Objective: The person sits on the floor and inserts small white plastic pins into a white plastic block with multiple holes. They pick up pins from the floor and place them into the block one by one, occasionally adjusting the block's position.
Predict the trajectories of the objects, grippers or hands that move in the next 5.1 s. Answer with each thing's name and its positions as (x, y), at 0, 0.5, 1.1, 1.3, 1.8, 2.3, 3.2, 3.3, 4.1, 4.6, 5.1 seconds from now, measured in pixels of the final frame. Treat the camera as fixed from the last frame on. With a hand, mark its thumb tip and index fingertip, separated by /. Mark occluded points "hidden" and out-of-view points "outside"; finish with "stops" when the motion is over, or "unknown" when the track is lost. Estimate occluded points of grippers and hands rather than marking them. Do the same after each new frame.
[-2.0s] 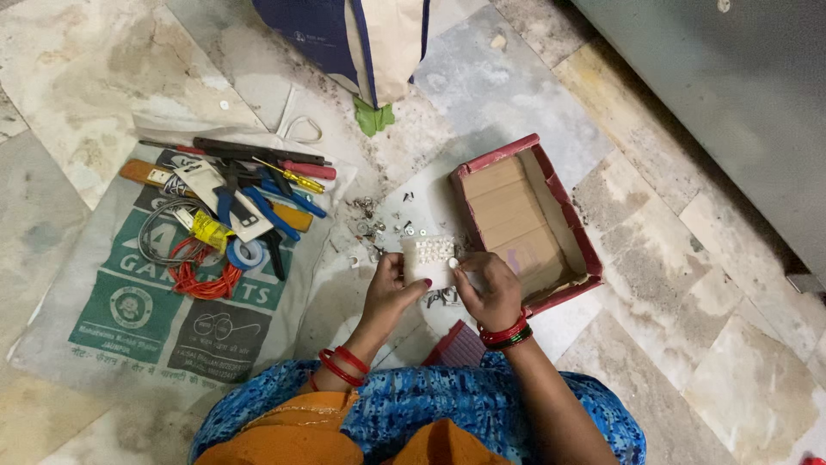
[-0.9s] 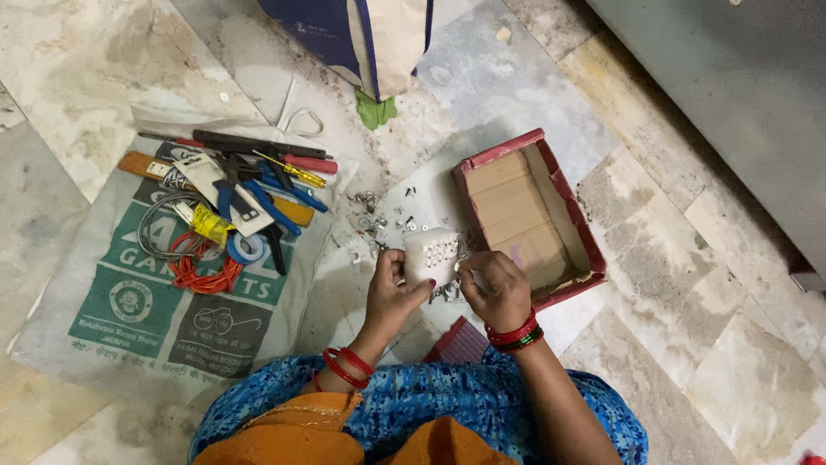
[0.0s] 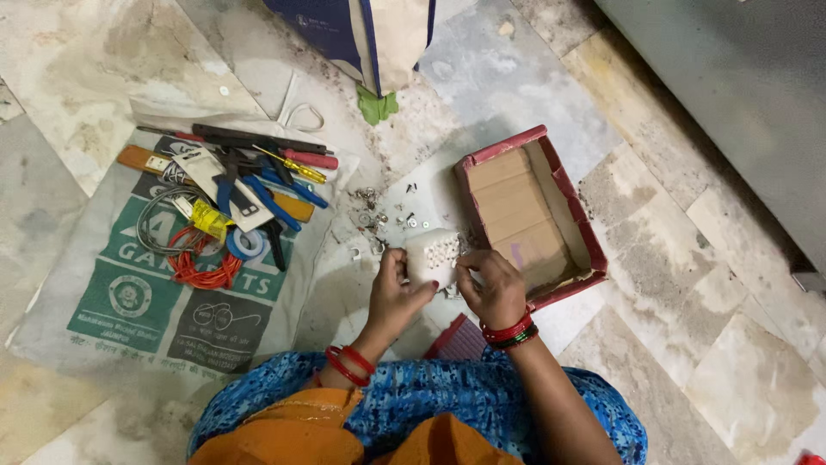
white plastic block with holes: (431, 256) (389, 227) (381, 222) (382, 222) (382, 221) (395, 219) (405, 221) (399, 218) (410, 225) (371, 204) (381, 207)
left hand: (434, 286)/(413, 259) (393, 251)/(370, 233) (386, 248)/(365, 231) (386, 245)/(364, 230) (384, 244)/(366, 231) (398, 245)/(387, 223) (402, 254)/(395, 227) (397, 248)/(391, 225) (406, 256)/(390, 221) (369, 236)/(363, 212) (375, 237)/(368, 212)
right hand: (463, 266)/(464, 262) (451, 280)/(452, 271) (440, 270)/(441, 264) (425, 254)/(428, 250) (410, 247)/(418, 243) (417, 249)/(420, 243) (411, 248)/(411, 240) (414, 245)/(412, 235) (420, 246)/(422, 242) (461, 235)/(464, 232) (430, 250)/(429, 242)

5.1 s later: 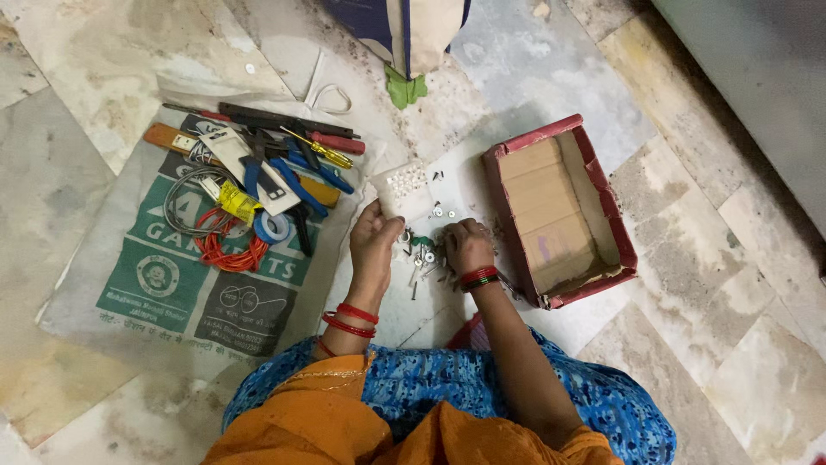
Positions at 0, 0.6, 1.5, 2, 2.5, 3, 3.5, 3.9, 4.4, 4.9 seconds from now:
white plastic block with holes: (404, 191) (404, 194) (411, 197) (422, 201) (425, 206) (426, 208) (428, 211) (407, 197) (398, 189) (398, 199)
small white plastic pin: hidden (459, 234) (435, 216) (427, 223) (432, 226) (431, 228) (434, 229) hidden hidden hidden
left hand: (398, 221)/(391, 196) (399, 223)/(393, 198) (408, 224)/(399, 198) (419, 231)/(404, 201) (425, 232)/(411, 208) (426, 234)/(411, 208) (426, 238)/(411, 209) (407, 225)/(392, 203) (399, 217)/(384, 193) (397, 227)/(386, 205)
right hand: (450, 237)/(450, 229) (448, 231)/(452, 228) (440, 222)/(446, 217) (435, 223)/(436, 217) (440, 226)/(440, 221) (435, 228)/(450, 220) (439, 229)/(458, 218) (452, 224)/(461, 210) (425, 251)/(426, 246) (419, 263)/(423, 258)

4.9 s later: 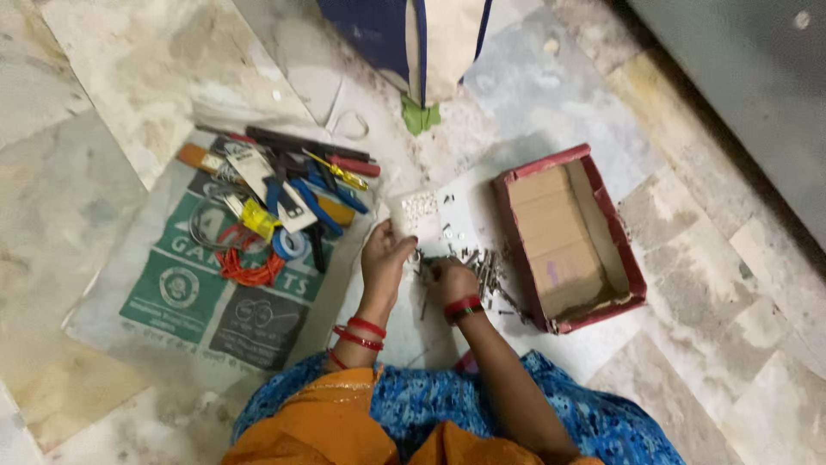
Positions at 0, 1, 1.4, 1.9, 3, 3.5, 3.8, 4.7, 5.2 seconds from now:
white plastic block with holes: (414, 214) (432, 229) (433, 227) (436, 230) (436, 227) (436, 225) (436, 223) (439, 228) (412, 216)
left hand: (412, 241)/(402, 220) (431, 254)/(419, 235) (433, 252)/(418, 229) (435, 255)/(418, 231) (434, 253)/(418, 230) (438, 252)/(417, 235) (438, 251)/(416, 236) (436, 257)/(418, 238) (415, 243)/(397, 226)
right hand: (431, 277)/(435, 273) (449, 243)/(451, 236) (446, 248)/(454, 242) (444, 251)/(452, 242) (453, 246)/(458, 240) (452, 245)/(457, 241) (453, 245)/(457, 241) (454, 246)/(459, 243) (476, 258)/(488, 246)

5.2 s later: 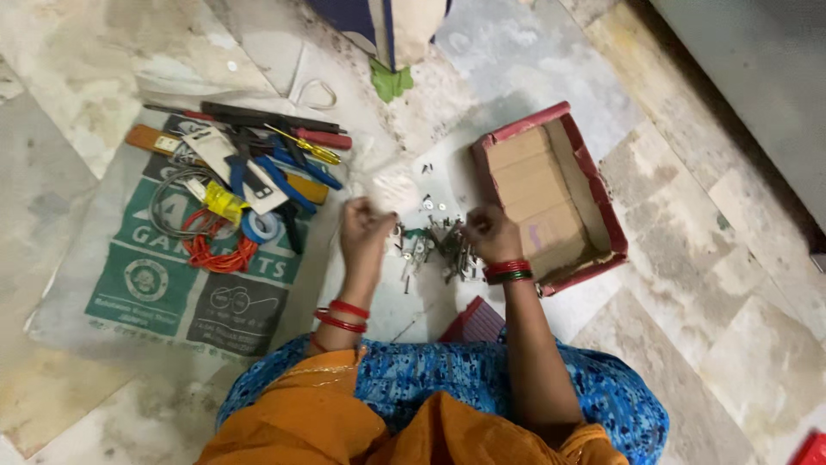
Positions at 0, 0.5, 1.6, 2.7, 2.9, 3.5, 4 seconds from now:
white plastic block with holes: (390, 187) (362, 178) (372, 192) (433, 204) (411, 200) (420, 193) (427, 203)
left hand: (394, 215)/(375, 199) (368, 206)/(350, 193) (372, 215)/(356, 198) (426, 236)/(419, 214) (410, 227)/(398, 207) (418, 219)/(407, 202) (428, 228)/(419, 212)
right hand: (459, 227)/(470, 214) (409, 245)/(422, 213) (480, 218)/(481, 209) (461, 316)/(457, 306) (452, 280)/(456, 256) (468, 229)/(466, 223) (467, 231)/(465, 227)

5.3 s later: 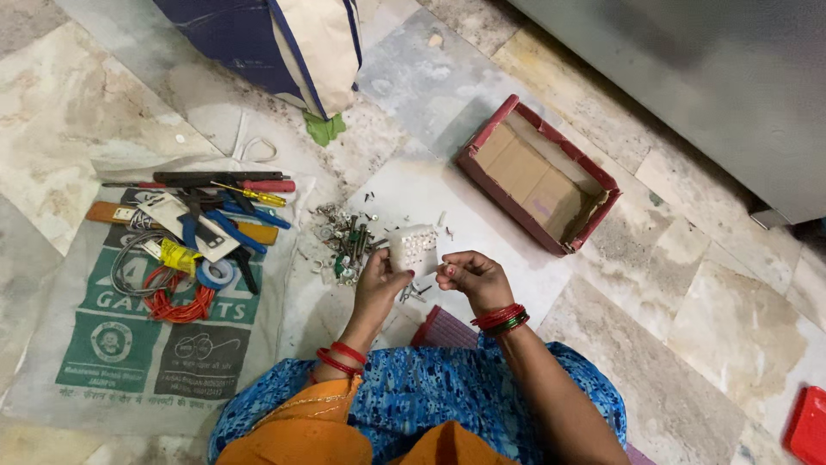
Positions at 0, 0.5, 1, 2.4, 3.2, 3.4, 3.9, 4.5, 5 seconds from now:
white plastic block with holes: (413, 249) (417, 251) (416, 250) (417, 254) (364, 226) (362, 222) (365, 225) (387, 231) (412, 246)
left hand: (410, 273)/(402, 252) (416, 275)/(404, 253) (419, 275)/(403, 255) (422, 282)/(404, 261) (372, 251)/(354, 239) (367, 249)/(348, 235) (370, 250)/(354, 236) (389, 258)/(376, 238) (410, 276)/(393, 248)
right hand: (451, 266)/(447, 260) (445, 268)/(441, 261) (441, 264)/(438, 255) (437, 267)/(438, 262) (431, 275)/(431, 269) (411, 299)/(404, 293) (395, 300)/(393, 297) (434, 271)/(435, 267) (440, 260)/(439, 253)

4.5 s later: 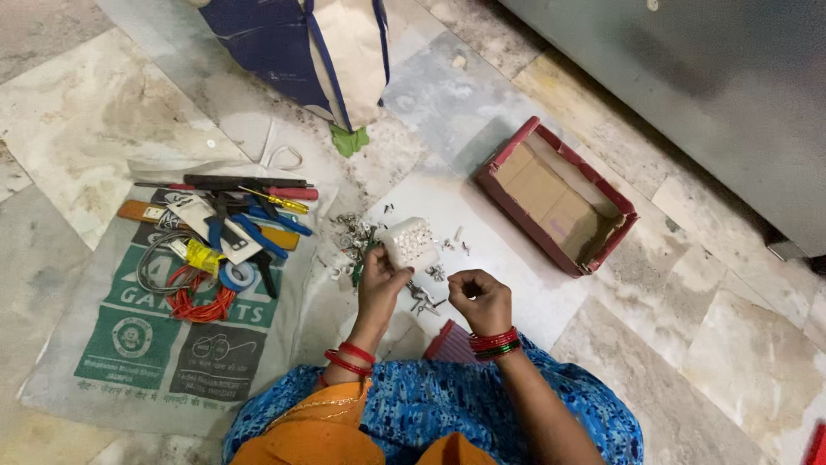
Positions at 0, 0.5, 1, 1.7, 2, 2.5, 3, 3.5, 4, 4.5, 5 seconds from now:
white plastic block with holes: (408, 243) (432, 259) (430, 259) (432, 261) (433, 262) (423, 259) (393, 243) stops
left hand: (410, 270)/(397, 249) (429, 288)/(413, 260) (430, 288)/(412, 261) (430, 289)/(414, 263) (431, 291)/(414, 264) (421, 287)/(404, 264) (397, 269)/(382, 253) stops
right hand: (452, 285)/(454, 281) (459, 274)/(458, 268) (455, 275)/(454, 266) (455, 277)/(452, 269) (457, 275)/(458, 268) (456, 269)/(459, 266) (449, 278)/(445, 273) (448, 280)/(440, 275) (441, 281)/(436, 277) (446, 277)/(445, 274) (452, 270)/(455, 271)

